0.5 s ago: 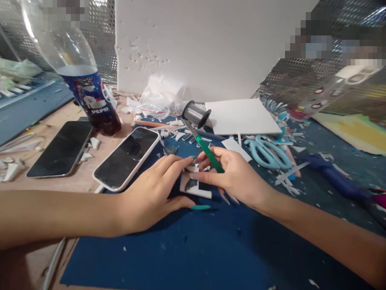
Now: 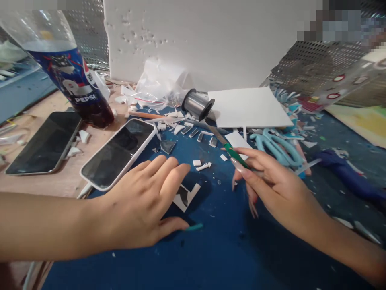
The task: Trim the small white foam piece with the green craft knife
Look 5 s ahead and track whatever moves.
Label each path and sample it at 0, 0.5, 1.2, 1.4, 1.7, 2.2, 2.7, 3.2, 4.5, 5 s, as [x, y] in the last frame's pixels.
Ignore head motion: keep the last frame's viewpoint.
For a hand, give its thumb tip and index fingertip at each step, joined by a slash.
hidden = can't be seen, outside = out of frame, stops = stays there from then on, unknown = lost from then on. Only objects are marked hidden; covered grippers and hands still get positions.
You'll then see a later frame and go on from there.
green craft knife: [231, 151] [215, 189] [197, 187] [197, 188] hidden hidden hidden hidden [249, 174] [263, 168]
small white foam piece with gray patch: [185, 197] [187, 189] [183, 186] [182, 186] [182, 185] [184, 186] [182, 185] [182, 184] [185, 186] [180, 189]
left hand: [198, 214]/[185, 174] [200, 222]/[183, 185] [166, 276]/[193, 228] [167, 270]/[198, 227] [164, 253]/[201, 221] [160, 243]/[200, 221] [163, 242]/[201, 219] [164, 243]/[200, 217] [175, 239]/[194, 230] [174, 195]/[192, 173]
right hand: [238, 165]/[227, 151] [244, 208]/[215, 184] [246, 211]/[206, 188] [244, 215]/[208, 187] [243, 213]/[207, 189] [248, 214]/[205, 187] [243, 212]/[203, 187] [248, 222]/[211, 194] [266, 191]/[241, 166] [280, 177]/[258, 168]

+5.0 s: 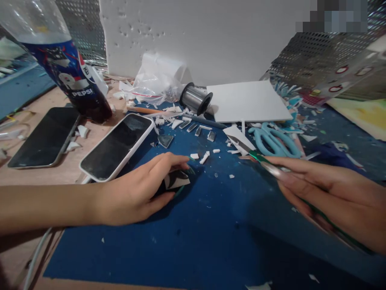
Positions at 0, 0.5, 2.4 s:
green craft knife: [261, 160] hidden [194, 167]
left hand: [171, 186]/[189, 164] [170, 257]/[201, 226] [208, 210]/[208, 172]

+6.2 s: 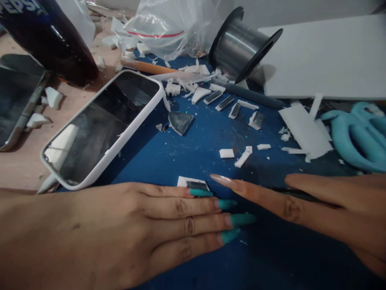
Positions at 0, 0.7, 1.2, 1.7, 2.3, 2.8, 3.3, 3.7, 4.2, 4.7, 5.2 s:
green craft knife: hidden hidden [312, 138] [314, 146] [285, 182] [299, 171] [291, 174] [311, 176] hidden hidden [352, 165]
small white foam piece with gray patch: [193, 184] hidden hidden [195, 206] [239, 217] [248, 228] [240, 219] [242, 213] hidden [273, 228] [278, 251]

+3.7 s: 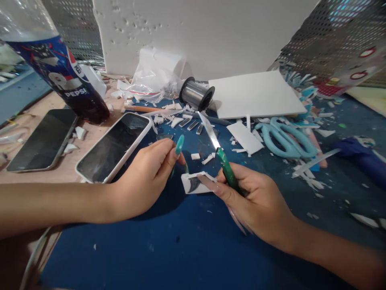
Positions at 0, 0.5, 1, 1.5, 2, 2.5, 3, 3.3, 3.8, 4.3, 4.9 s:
green craft knife: [222, 157] [258, 150] [236, 151] [230, 148] [234, 152] [221, 154] [208, 161] [210, 160] [212, 155] [230, 169] [219, 181]
small white foam piece with gray patch: [197, 183] [216, 184] [206, 183] [208, 192] [206, 195] [205, 184] [201, 186] [204, 192] [202, 192] [187, 174] [188, 177]
left hand: [179, 149]/[175, 169] [195, 161]/[190, 168] [208, 195]/[228, 168] [205, 216]/[233, 167] [203, 213]/[233, 165] [213, 211]/[219, 163] [223, 215]/[191, 174] [213, 205]/[189, 180] [209, 200]/[206, 182] [209, 192]/[196, 167] [208, 199]/[191, 176]
right hand: [200, 176]/[223, 193] [236, 163]/[240, 188] [215, 167]/[223, 182] [208, 169]/[219, 183] [203, 178]/[225, 186] [200, 175]/[210, 184] [197, 188]/[208, 196] [202, 181]/[209, 196] [212, 167]/[211, 190] [233, 171]/[218, 172] [226, 181]/[212, 171]

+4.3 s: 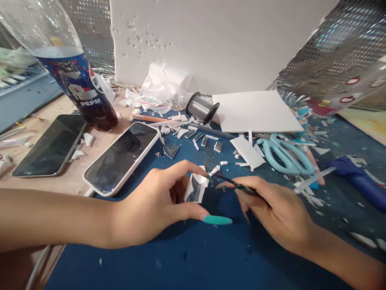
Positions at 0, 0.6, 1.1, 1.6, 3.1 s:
green craft knife: [236, 185] [224, 196] [225, 198] [225, 198] [221, 204]
left hand: [218, 208]/[203, 181] [218, 215]/[199, 190] [210, 217]/[196, 190] [209, 213]/[197, 191] unknown
right hand: [240, 188]/[224, 187] [232, 196]/[218, 185] [232, 197]/[220, 188] [233, 196]/[221, 188] [232, 197]/[214, 183]

